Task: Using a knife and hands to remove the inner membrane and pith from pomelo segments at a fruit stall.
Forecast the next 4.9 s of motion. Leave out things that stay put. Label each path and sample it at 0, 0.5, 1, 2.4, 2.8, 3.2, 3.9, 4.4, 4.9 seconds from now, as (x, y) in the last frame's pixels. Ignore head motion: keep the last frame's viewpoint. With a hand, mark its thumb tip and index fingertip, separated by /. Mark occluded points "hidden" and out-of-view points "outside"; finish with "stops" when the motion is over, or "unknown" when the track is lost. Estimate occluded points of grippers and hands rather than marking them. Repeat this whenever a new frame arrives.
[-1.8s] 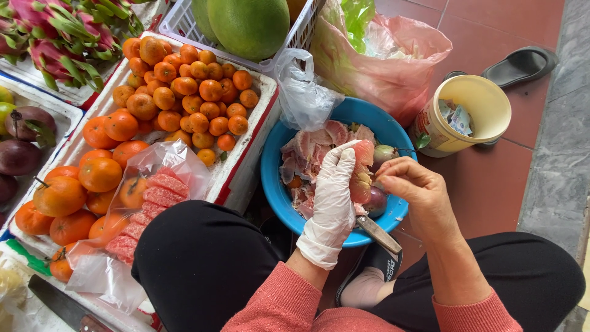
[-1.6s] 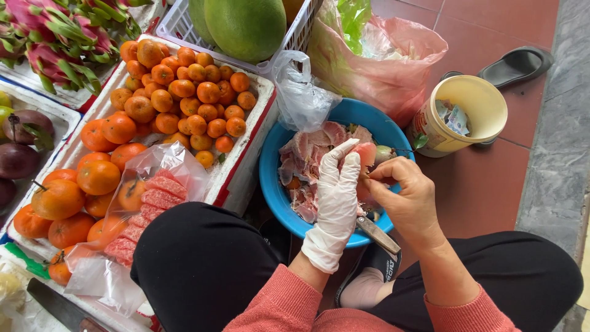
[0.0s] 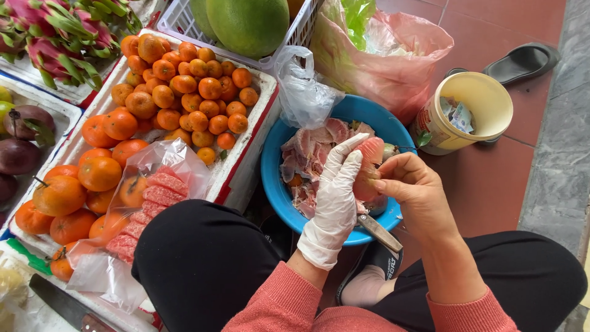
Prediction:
pink pomelo segment: (368, 168) (364, 166) (364, 164) (367, 167) (365, 170) (357, 168) (339, 168) (350, 174) (346, 171)
left hand: (357, 151)/(358, 134) (352, 150)/(354, 134) (354, 151)/(352, 134) (357, 149)/(356, 133) (354, 149)/(357, 134) (343, 151)/(347, 136) (326, 144)/(341, 134) (346, 142)/(348, 138) (335, 144)/(339, 131)
right hand: (375, 182)/(382, 167) (379, 182)/(385, 170) (379, 181)/(384, 171) (368, 187)/(370, 185) (374, 191)/(375, 187) (374, 188)/(373, 184) (368, 173)/(368, 174) (357, 181)/(353, 164) (381, 183)/(382, 169)

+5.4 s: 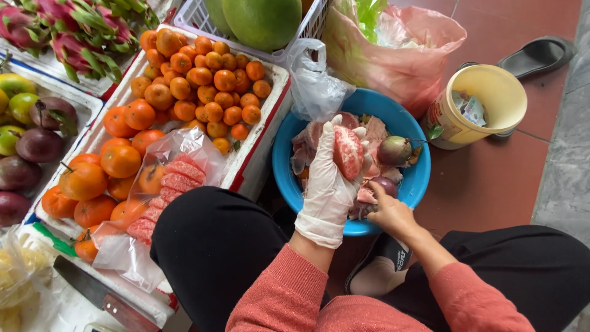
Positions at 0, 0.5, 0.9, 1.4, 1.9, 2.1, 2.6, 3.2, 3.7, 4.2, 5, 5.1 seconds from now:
pink pomelo segment: (348, 153) (347, 156) (377, 153) (363, 152) (350, 149) (341, 143) (330, 141) (348, 154) (349, 157) (335, 150) (322, 146) (324, 147)
square-tipped knife with wooden handle: (389, 197) (405, 182) (421, 156) (435, 188) (401, 200) (386, 204) (379, 200) (359, 178) (384, 184) (426, 168) (358, 208) (356, 207)
left hand: (328, 126)/(340, 120) (328, 127)/(330, 117) (356, 128)/(348, 113) (348, 114)/(365, 114) (331, 111)/(343, 111) (314, 116)/(321, 109) (302, 121)/(303, 109) (310, 135)/(315, 119) (325, 122)/(336, 107) (307, 114)/(335, 99) (301, 118)/(322, 111) (300, 118)/(320, 112)
right hand: (370, 216)/(369, 184) (387, 193)/(402, 154) (391, 172)/(424, 118) (430, 218)/(443, 156) (407, 226)/(415, 169) (391, 233)/(402, 178) (381, 224)/(392, 172) (362, 209)/(369, 159) (395, 187)/(376, 157) (431, 183)/(409, 153) (354, 232)/(370, 178) (354, 230)/(367, 177)

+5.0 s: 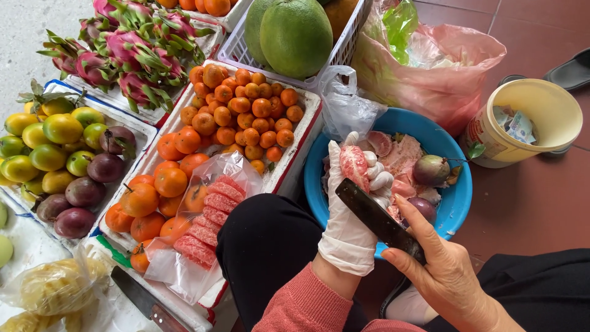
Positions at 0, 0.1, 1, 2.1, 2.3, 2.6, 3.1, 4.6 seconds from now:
pink pomelo segment: (355, 170) (356, 170) (369, 178) (362, 170) (367, 173) (380, 179) (374, 175) (360, 168)
square-tipped knife with wooden handle: (392, 232) (391, 231) (461, 184) (377, 207) (380, 206) (454, 202) (391, 231) (408, 235)
left hand: (334, 144)/(354, 137) (333, 144)/(353, 138) (345, 141)/(360, 139) (340, 147)/(353, 133) (343, 148)/(353, 132) (358, 145)/(373, 127) (355, 145)/(369, 126) (334, 152)/(330, 128)
right hand: (389, 256)/(404, 202) (389, 254)/(401, 201) (457, 202)/(444, 161) (377, 237)/(383, 188) (388, 236)/(387, 192) (452, 200)/(438, 157) (396, 257)/(399, 182) (403, 260)/(425, 200)

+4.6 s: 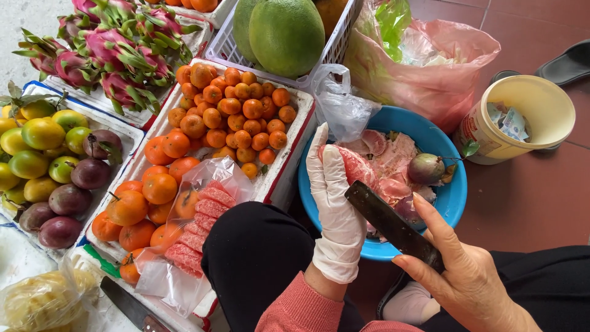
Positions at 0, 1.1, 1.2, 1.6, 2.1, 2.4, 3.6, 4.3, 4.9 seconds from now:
pink pomelo segment: (356, 172) (366, 181) (362, 180) (357, 174) (352, 178) (374, 187) (402, 209) (371, 187) (348, 183)
square-tipped knife with wooden handle: (406, 238) (448, 202) (419, 226) (407, 242) (391, 245) (385, 231) (492, 227) (415, 234) (435, 208)
left hand: (329, 156)/(324, 130) (338, 154)/(350, 128) (334, 152)/(344, 126) (330, 156)/(335, 122) (327, 168)/(320, 132) (338, 174)/(332, 136) (392, 175)/(417, 152) (351, 152)/(369, 131) (323, 154)/(345, 131)
right hand: (401, 263)/(423, 202) (454, 217)/(428, 190) (427, 249)/(414, 192) (412, 271)/(416, 194) (395, 273)/(392, 202) (389, 261)/(392, 190) (503, 240)/(453, 191) (423, 252)/(410, 178) (431, 208)/(425, 166)

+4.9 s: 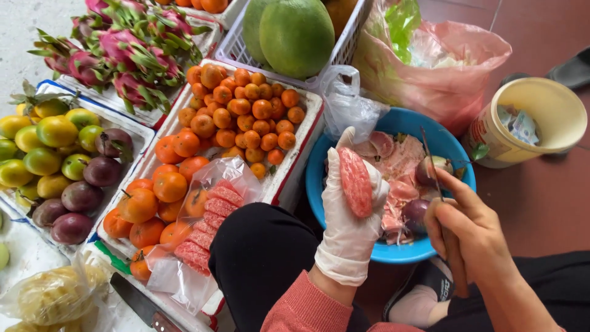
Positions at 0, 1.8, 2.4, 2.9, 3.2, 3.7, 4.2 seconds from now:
pink pomelo segment: (356, 182) (291, 199) (160, 262) (147, 282) (117, 307) (144, 278) (153, 272)
clear plastic bag of pomelo segments: (205, 228) (205, 228) (218, 225) (220, 217) (215, 219) (221, 216) (217, 220)
left hand: (332, 152)/(354, 130) (171, 271)/(134, 219) (166, 285)/(123, 265) (166, 304)/(122, 295) (156, 303)/(115, 302) (162, 305)/(114, 302) (159, 305)/(102, 306)
right hand: (438, 208)/(432, 166) (321, 170)/(305, 151) (201, 222)/(205, 211) (192, 241)/(199, 235) (165, 262)/(181, 259) (190, 265)/(184, 257) (203, 289)/(203, 270)

